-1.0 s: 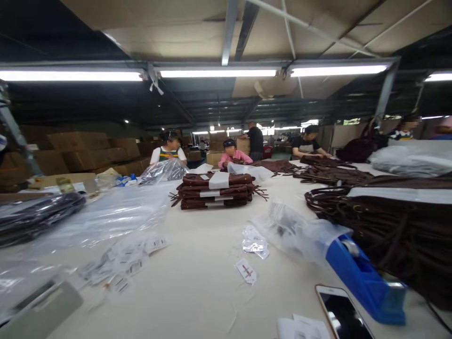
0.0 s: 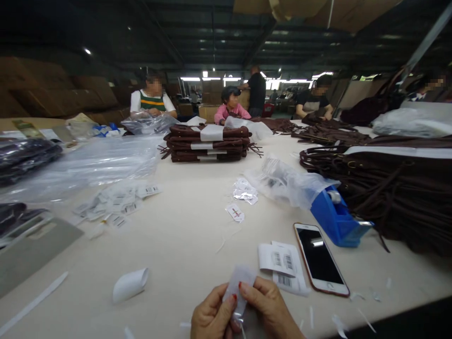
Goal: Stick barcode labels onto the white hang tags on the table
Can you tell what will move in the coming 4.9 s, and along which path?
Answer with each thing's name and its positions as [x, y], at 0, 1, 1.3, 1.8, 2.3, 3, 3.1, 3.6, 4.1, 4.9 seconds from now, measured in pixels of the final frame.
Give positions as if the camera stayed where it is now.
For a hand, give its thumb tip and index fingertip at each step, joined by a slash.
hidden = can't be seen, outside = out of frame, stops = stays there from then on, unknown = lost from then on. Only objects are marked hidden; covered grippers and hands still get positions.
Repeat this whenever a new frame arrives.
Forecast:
white hang tag with clear sleeve: [240, 284] [213, 296] [214, 295] [217, 293] stops
curled barcode label strip: [277, 258] [277, 258] [277, 258] [277, 258] [271, 268] [258, 309] [258, 310] [256, 314] [255, 318] [258, 320]
barcode sticker: hidden hidden hidden hidden hidden [261, 290] [262, 300] [259, 306] [256, 306] [261, 304]
right hand: [243, 283]/[237, 294] [227, 279]/[233, 293] [228, 280]/[232, 292] [258, 280]/[253, 270] [291, 270]/[275, 265] [277, 314]/[266, 284] [270, 318]/[261, 290] [266, 318]/[255, 303] [269, 309]/[259, 308] [270, 316]/[262, 304]

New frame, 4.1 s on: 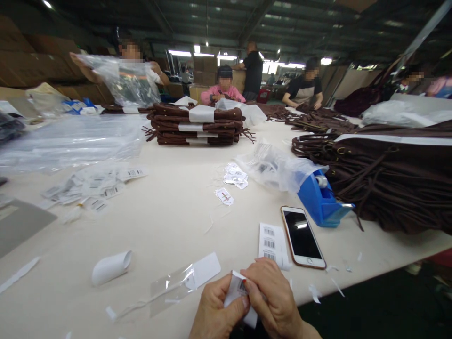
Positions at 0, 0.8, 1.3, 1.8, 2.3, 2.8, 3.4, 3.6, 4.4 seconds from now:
curled barcode label strip: [239, 292] [241, 293] [250, 300] [251, 286] [247, 296] [246, 297] [244, 251] stops
barcode sticker: [239, 282] [245, 280] [253, 281] [256, 264] [252, 293] [246, 284] [265, 297] [258, 316] outside
left hand: [254, 297]/[252, 297] [257, 302]/[254, 294] [260, 312]/[259, 295] [257, 317]/[256, 302] [256, 306]/[254, 309] [255, 304]/[254, 303] [238, 269]/[239, 250] [250, 275]/[252, 295] outside
right hand: [252, 284]/[243, 284] [253, 290]/[246, 280] [262, 279]/[253, 272] [263, 272]/[262, 254] [254, 305]/[246, 285] [258, 287]/[248, 283] [263, 318]/[271, 258] [255, 329]/[262, 266] outside/[236, 285]

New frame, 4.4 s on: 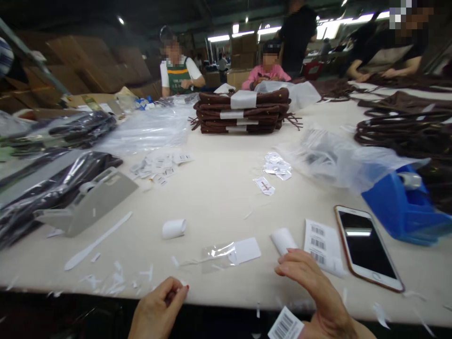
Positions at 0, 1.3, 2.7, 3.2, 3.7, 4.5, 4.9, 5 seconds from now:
barcode sticker: [285, 326] [260, 326] [266, 338] outside [253, 273] [244, 252] stops
left hand: [192, 285]/[185, 299] [151, 292]/[141, 306] unknown
right hand: outside/[282, 271] outside/[258, 276] outside/[259, 273] outside/[264, 280] [271, 282]/[266, 275] [249, 245]/[255, 257] stops

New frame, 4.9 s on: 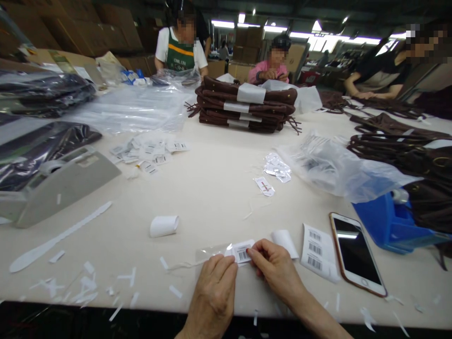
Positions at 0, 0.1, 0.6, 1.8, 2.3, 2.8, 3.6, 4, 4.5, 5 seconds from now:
white hang tag with clear sleeve: [239, 252] [239, 252] [239, 253] [245, 249] [241, 254] [239, 255] [235, 263] [233, 267] [230, 275] [231, 280]
barcode sticker: [244, 254] [244, 254] [244, 255] hidden [246, 255] [244, 256] [240, 263] [238, 265] [234, 274] [237, 279]
left hand: [229, 276]/[241, 268] [230, 275]/[241, 269] [231, 275]/[241, 265] [234, 276]/[243, 264] [217, 263]/[212, 248] [225, 261]/[218, 254] [207, 267]/[210, 269] [217, 260]/[219, 263] [222, 278]/[221, 269] [222, 270]/[222, 270]
right hand: [249, 249]/[254, 261] [249, 248]/[253, 261] [250, 249]/[252, 260] [257, 277]/[244, 258] [263, 262]/[258, 245] [258, 265]/[253, 248] [255, 270]/[250, 253] [253, 273]/[249, 255] [253, 285]/[244, 260] [257, 284]/[248, 264]

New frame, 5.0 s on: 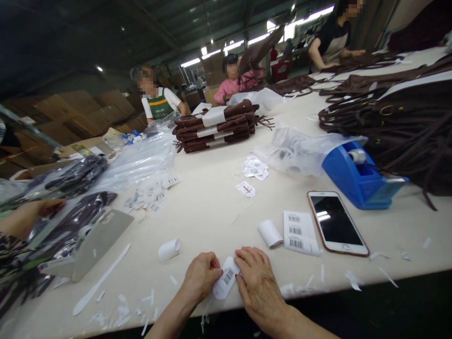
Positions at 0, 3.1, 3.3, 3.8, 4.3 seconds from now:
white hang tag with clear sleeve: [246, 189] [244, 190] [242, 191] [235, 191] [238, 192]
right hand: [243, 276]/[233, 261] [248, 198]/[252, 191] [248, 197]/[250, 191] [241, 197]/[239, 192] [238, 189]/[239, 192]

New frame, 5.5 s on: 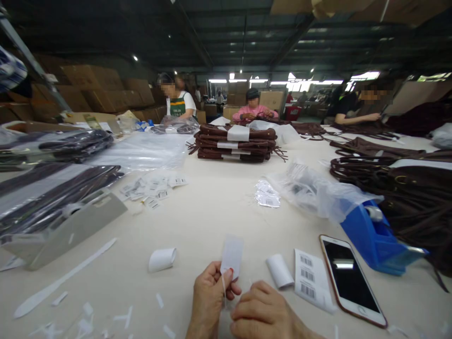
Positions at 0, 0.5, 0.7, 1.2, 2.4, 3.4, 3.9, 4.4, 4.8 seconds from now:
white hang tag with clear sleeve: [232, 257] [252, 266] [247, 273] [252, 277] [235, 288] [236, 285] [236, 286] [242, 283] [238, 284]
curled barcode label strip: [280, 270] [280, 270] [280, 270] [280, 270] [280, 270] [280, 270] [288, 274] [284, 309] [268, 322]
left hand: [233, 269]/[232, 273] [229, 287]/[231, 267] [230, 271]/[227, 254] [249, 288]/[243, 305] [216, 288]/[210, 300] [214, 298]/[227, 291] [206, 304]/[228, 291] [233, 300]/[241, 295] [272, 317]/[276, 308]
right hand: [245, 331]/[233, 334] [257, 259]/[255, 264] [255, 268]/[254, 272] [259, 260]/[258, 265] [247, 274]/[250, 287] [260, 283]/[255, 281] [295, 266]/[287, 261] [309, 319]/[292, 304] outside

